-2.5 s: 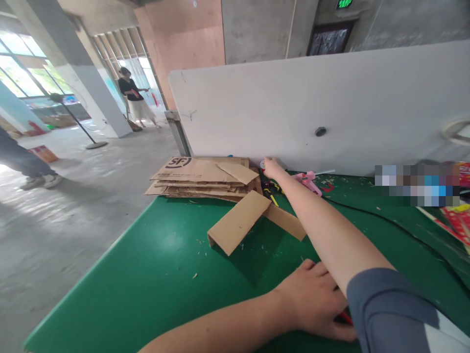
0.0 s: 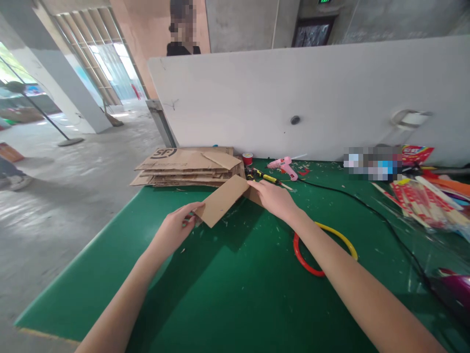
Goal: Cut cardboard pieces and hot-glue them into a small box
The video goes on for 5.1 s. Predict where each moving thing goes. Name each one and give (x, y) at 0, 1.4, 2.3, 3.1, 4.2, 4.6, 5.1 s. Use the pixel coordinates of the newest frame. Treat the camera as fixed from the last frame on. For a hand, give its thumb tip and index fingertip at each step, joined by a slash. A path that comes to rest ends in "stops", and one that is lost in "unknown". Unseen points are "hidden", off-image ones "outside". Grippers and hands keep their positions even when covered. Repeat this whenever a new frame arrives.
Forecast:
left hand: (196, 217)/(204, 206) (221, 185)/(221, 185) (218, 192)/(217, 195) (217, 195)/(216, 198) (223, 192)/(222, 193) stops
right hand: (260, 192)/(248, 182) (240, 189)/(235, 192) (237, 189)/(234, 194) (232, 191)/(228, 192) (239, 184)/(234, 182) (240, 182)/(234, 181) (242, 174)/(237, 168)

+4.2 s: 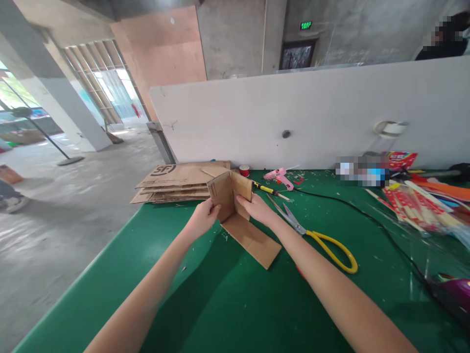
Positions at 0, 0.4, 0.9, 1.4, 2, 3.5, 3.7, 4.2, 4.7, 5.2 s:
left hand: (222, 207)/(221, 208) (222, 207)/(222, 208) (222, 207)/(223, 209) (222, 206)/(224, 204) (224, 179)/(228, 175) (223, 180)/(227, 176) (224, 180)/(228, 177) (224, 180)/(228, 177) (222, 181)/(227, 179) (227, 180)/(230, 178)
right hand: (236, 198)/(232, 196) (237, 196)/(232, 195) (239, 188)/(234, 183) (240, 182)/(233, 179) (239, 184)/(233, 178) (238, 188)/(231, 183) (238, 188)/(231, 183) (237, 188)/(230, 179) (236, 187)/(229, 176) (240, 186)/(233, 177)

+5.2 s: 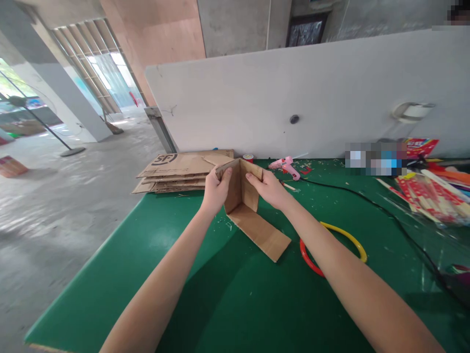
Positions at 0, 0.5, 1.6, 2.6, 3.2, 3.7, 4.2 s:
red-handled scissors: (305, 253) (305, 253) (305, 235) hidden (336, 200) stops
yellow-handled scissors: (325, 227) (325, 227) (309, 220) hidden (357, 210) stops
pink hot glue gun: (286, 165) (286, 165) (286, 165) (286, 165) (286, 165) (284, 164) (311, 164)
left hand: (232, 168)/(235, 165) (232, 168)/(235, 165) (230, 175)/(226, 162) (224, 174)/(224, 167) (213, 172)/(215, 170) (218, 182)/(217, 180) (215, 174)/(210, 184)
right hand: (246, 174)/(238, 164) (246, 176)/(239, 165) (300, 239)/(315, 216) unknown

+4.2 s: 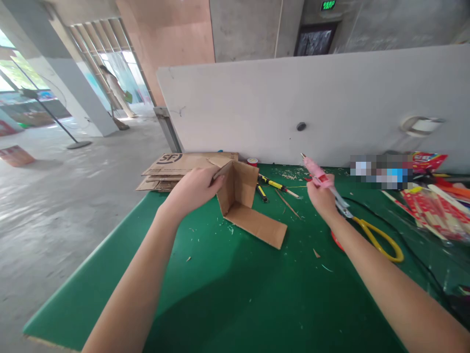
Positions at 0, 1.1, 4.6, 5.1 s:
red-handled scissors: (337, 238) (342, 225) (186, 150) (186, 164)
yellow-handled scissors: (361, 223) (348, 217) (185, 145) (185, 156)
pink hot glue gun: (317, 173) (333, 154) (303, 181) (309, 187)
left hand: (221, 178)/(216, 188) (356, 283)/(351, 273) (194, 158)/(185, 146) (187, 171)/(186, 160)
right hand: (309, 182)/(313, 176) (314, 161)/(315, 162) (294, 187)/(293, 191) (299, 194)/(296, 196)

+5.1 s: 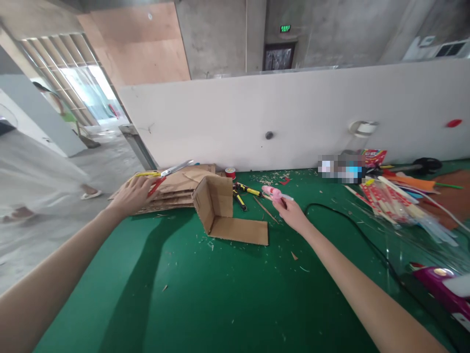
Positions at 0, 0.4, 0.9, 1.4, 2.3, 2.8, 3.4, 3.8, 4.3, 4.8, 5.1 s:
red-handled scissors: (159, 182) (161, 183) (165, 184) stops
yellow-handled scissors: (156, 175) (163, 176) (172, 178) stops
pink hot glue gun: (275, 195) (277, 202) (250, 226) (232, 216) (228, 214) (234, 215) (243, 217) (246, 217) (246, 217) (232, 216) (227, 215)
right hand: (273, 200)/(272, 202) (272, 210)/(278, 206) (249, 234)/(249, 237) (228, 223)/(226, 221) (224, 221)/(225, 218) (232, 222)/(227, 219) (241, 224)/(233, 222) (244, 224)/(235, 220) (244, 224)/(237, 221) (230, 224)/(227, 223) (224, 222)/(226, 222)

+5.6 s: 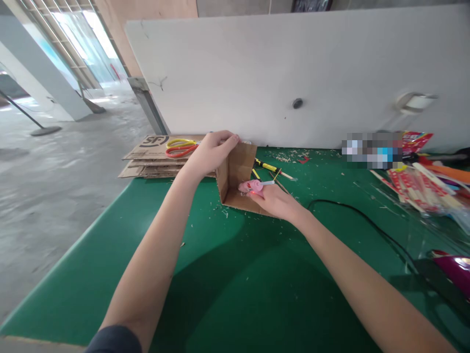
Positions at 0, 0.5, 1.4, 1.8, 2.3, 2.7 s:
pink hot glue gun: (252, 187) (257, 189) (253, 158) (253, 158) (252, 159) (251, 166)
left hand: (238, 136)/(242, 145) (238, 135)/(242, 145) (226, 159)/(209, 168) (224, 159)/(206, 166) (221, 160)/(204, 166) (220, 161)/(204, 166)
right hand: (250, 193)/(246, 192) (255, 195)/(244, 188) (249, 164)/(251, 170) (249, 165)/(256, 172) (248, 165)/(254, 172) (246, 172)/(254, 181)

